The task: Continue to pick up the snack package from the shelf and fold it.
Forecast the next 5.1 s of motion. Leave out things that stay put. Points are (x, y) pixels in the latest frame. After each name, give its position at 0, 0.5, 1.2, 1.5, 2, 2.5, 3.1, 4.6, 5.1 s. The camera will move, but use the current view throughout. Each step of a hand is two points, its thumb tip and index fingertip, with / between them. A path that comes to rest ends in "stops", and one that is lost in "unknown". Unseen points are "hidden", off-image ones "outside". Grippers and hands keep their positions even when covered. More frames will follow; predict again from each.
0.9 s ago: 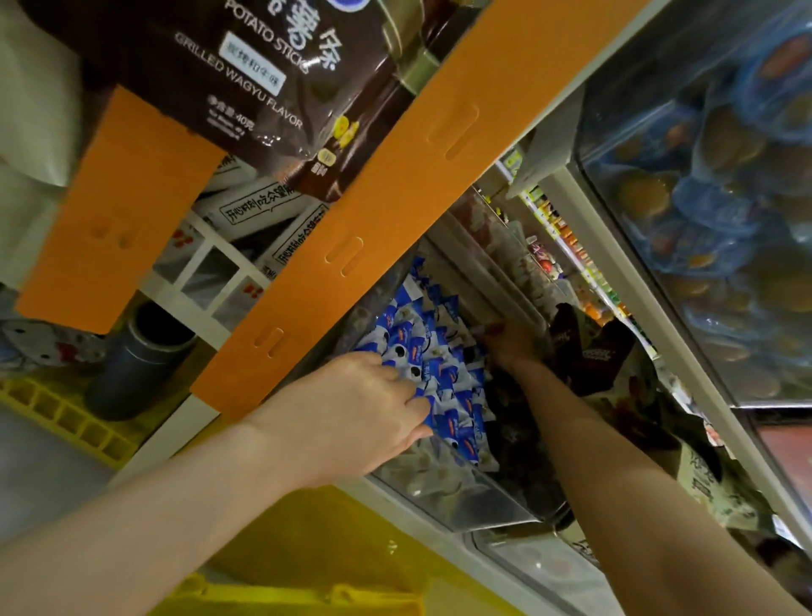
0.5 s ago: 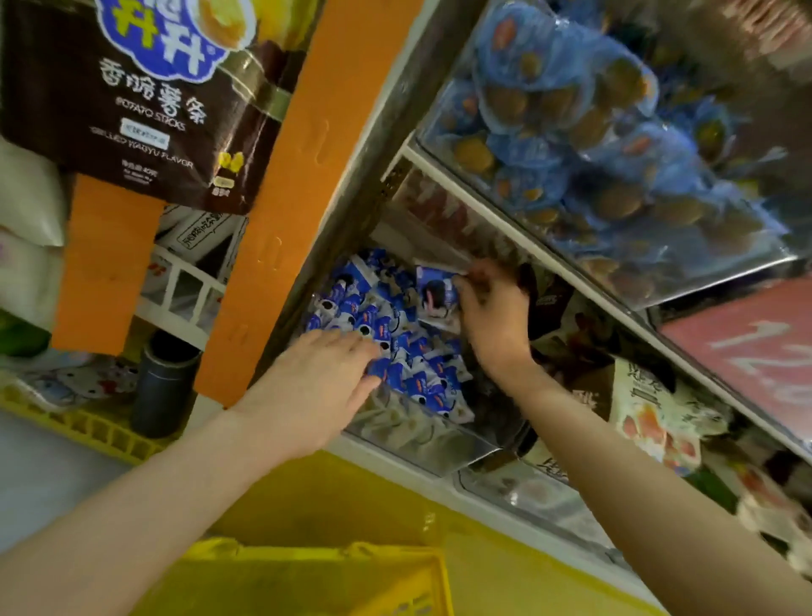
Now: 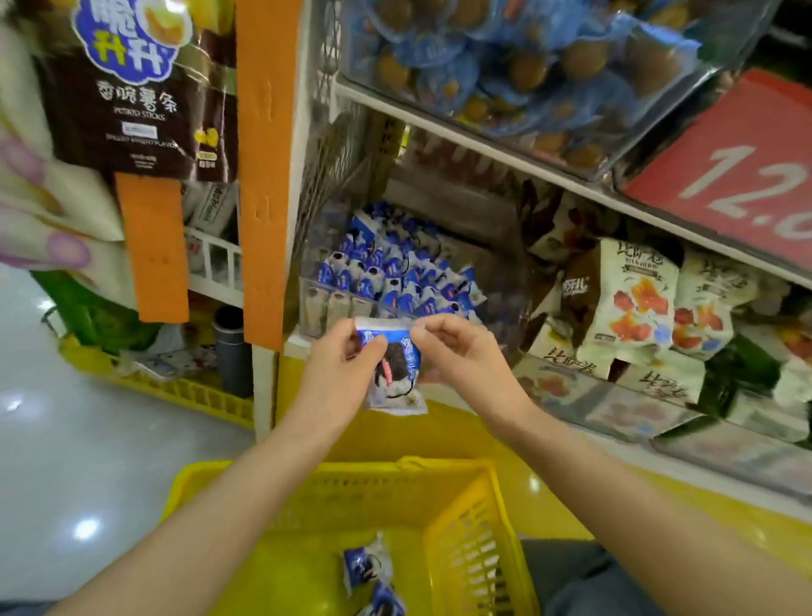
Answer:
small blue and white cookie packet: (391, 366) (393, 423) (413, 391) (406, 441) (408, 460) (412, 450) (403, 386) (403, 399) (417, 369)
left hand: (380, 332)/(386, 331) (394, 371)/(394, 388) (398, 396)/(387, 383) (394, 407)/(404, 401) (404, 403)/(405, 421) (408, 398)/(414, 409) (382, 376)/(401, 366) (401, 379)/(415, 380) (412, 355)/(405, 342)
right hand: (408, 330)/(404, 336) (400, 378)/(401, 391) (444, 376)/(441, 379) (397, 433)/(400, 388) (409, 404)/(411, 419) (411, 411)/(415, 412) (434, 383)/(424, 369) (391, 420)/(423, 350) (423, 371)/(419, 356)

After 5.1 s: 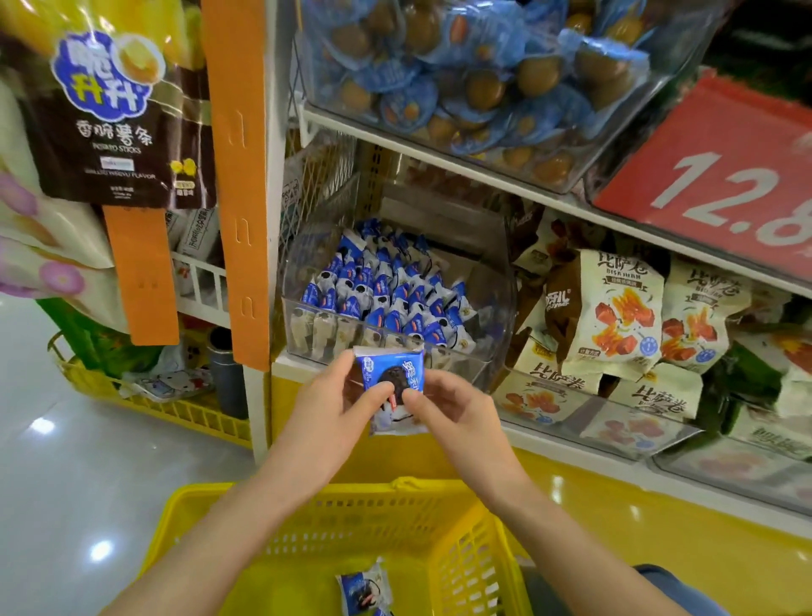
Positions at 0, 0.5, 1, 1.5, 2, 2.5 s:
small blue and white cookie packet: (393, 389) (453, 224) (448, 252) (427, 253) hidden hidden
left hand: (389, 375)/(383, 361) (367, 309)/(365, 320) (362, 320)/(363, 332) stops
right hand: (400, 390)/(394, 375) (455, 215)/(464, 213) (446, 252)/(456, 247) (419, 253)/(424, 247) (353, 230)/(361, 243) (340, 246)/(353, 259)

